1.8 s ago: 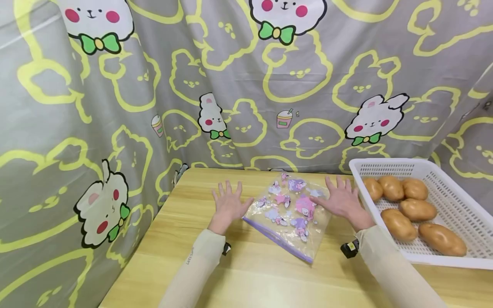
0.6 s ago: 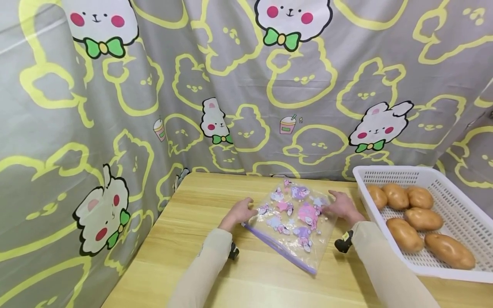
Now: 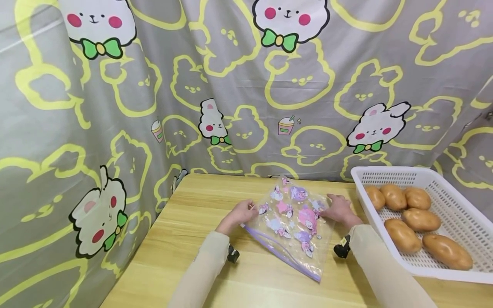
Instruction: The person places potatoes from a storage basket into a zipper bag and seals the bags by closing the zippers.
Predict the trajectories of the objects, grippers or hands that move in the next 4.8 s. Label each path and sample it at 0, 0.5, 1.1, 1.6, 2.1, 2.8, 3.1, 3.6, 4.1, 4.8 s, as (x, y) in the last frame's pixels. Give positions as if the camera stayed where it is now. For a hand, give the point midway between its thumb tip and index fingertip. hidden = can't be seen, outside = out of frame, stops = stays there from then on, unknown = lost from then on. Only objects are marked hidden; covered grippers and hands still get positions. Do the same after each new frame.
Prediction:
clear zipper bag with cartoon print and purple zip: (291, 223) (281, 210) (276, 207) (274, 202) (273, 200) (276, 199) (277, 197) (280, 193) (281, 196) (268, 215)
left hand: (257, 214) (250, 206) (244, 205) (239, 204) (240, 204) (244, 211) (248, 208) (269, 220) (277, 223) (299, 241)
right hand: (326, 205) (320, 200) (311, 213) (309, 218) (314, 215) (320, 204) (322, 198) (324, 186) (313, 193) (300, 200)

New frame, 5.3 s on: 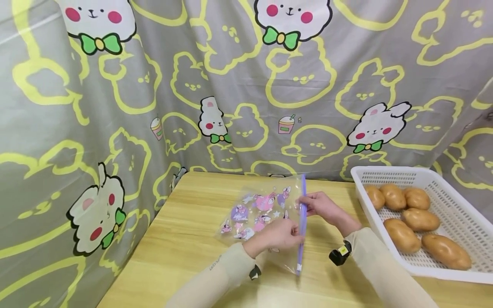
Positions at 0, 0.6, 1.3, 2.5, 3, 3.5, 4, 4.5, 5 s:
clear zipper bag with cartoon print and purple zip: (265, 217) (264, 214) (266, 213) (265, 211) (266, 213) (270, 207) (272, 204) (277, 201) (282, 199)
left hand: (301, 241) (303, 228) (298, 227) (296, 218) (298, 216) (282, 214) (275, 204) (271, 202) (265, 194)
right hand: (299, 204) (298, 200) (299, 199) (297, 195) (301, 196) (305, 195) (306, 193) (308, 195) (311, 193)

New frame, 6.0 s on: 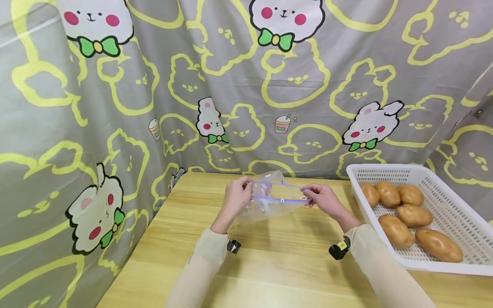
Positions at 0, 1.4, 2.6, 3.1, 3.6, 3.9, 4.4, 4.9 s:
clear zipper bag with cartoon print and purple zip: (270, 196) (270, 202) (260, 208) stops
left hand: (254, 184) (264, 186) stops
right hand: (303, 191) (306, 199) (381, 206) (389, 221) (388, 220) (386, 220) (393, 223) (393, 224)

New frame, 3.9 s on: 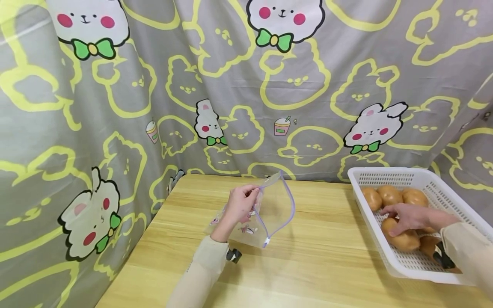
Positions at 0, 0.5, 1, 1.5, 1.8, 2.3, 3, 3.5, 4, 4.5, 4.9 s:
large brown potato: (401, 234) (401, 235) (400, 236) (397, 232) (395, 230) (390, 211) (375, 189) (353, 185) (330, 189) (314, 191) (304, 195)
right hand: (389, 226) (396, 229) (396, 231) (392, 227) (390, 228) (386, 207) (369, 182) (347, 179) (323, 182) (309, 188) (299, 193)

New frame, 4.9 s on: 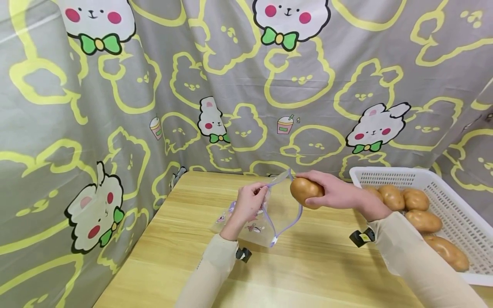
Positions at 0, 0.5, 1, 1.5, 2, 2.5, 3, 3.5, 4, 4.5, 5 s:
large brown potato: (307, 192) (297, 197) (293, 201) (288, 205) (287, 206) (286, 205) (284, 205) (283, 202) (273, 206) (271, 208) (266, 209)
right hand: (302, 190) (294, 197) (290, 199) (286, 205) (286, 203) (285, 204) (282, 205) (281, 203) (285, 201) (288, 198) (321, 187)

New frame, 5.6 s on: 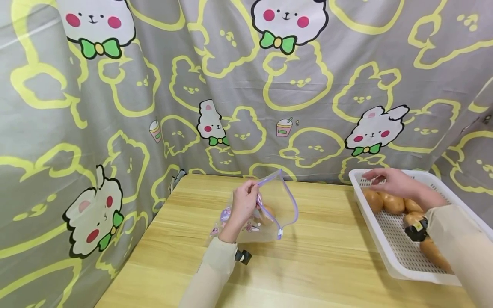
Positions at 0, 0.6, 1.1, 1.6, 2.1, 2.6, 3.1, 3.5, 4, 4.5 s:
brown potato: (373, 200) (373, 200) (372, 202) (373, 202) (377, 207) (380, 214) (380, 215) (382, 216) (383, 208) (385, 197)
right hand: (368, 184) (369, 194) (370, 194) (370, 194) (371, 200) (377, 207) (380, 211) (383, 213) (384, 204) (384, 190)

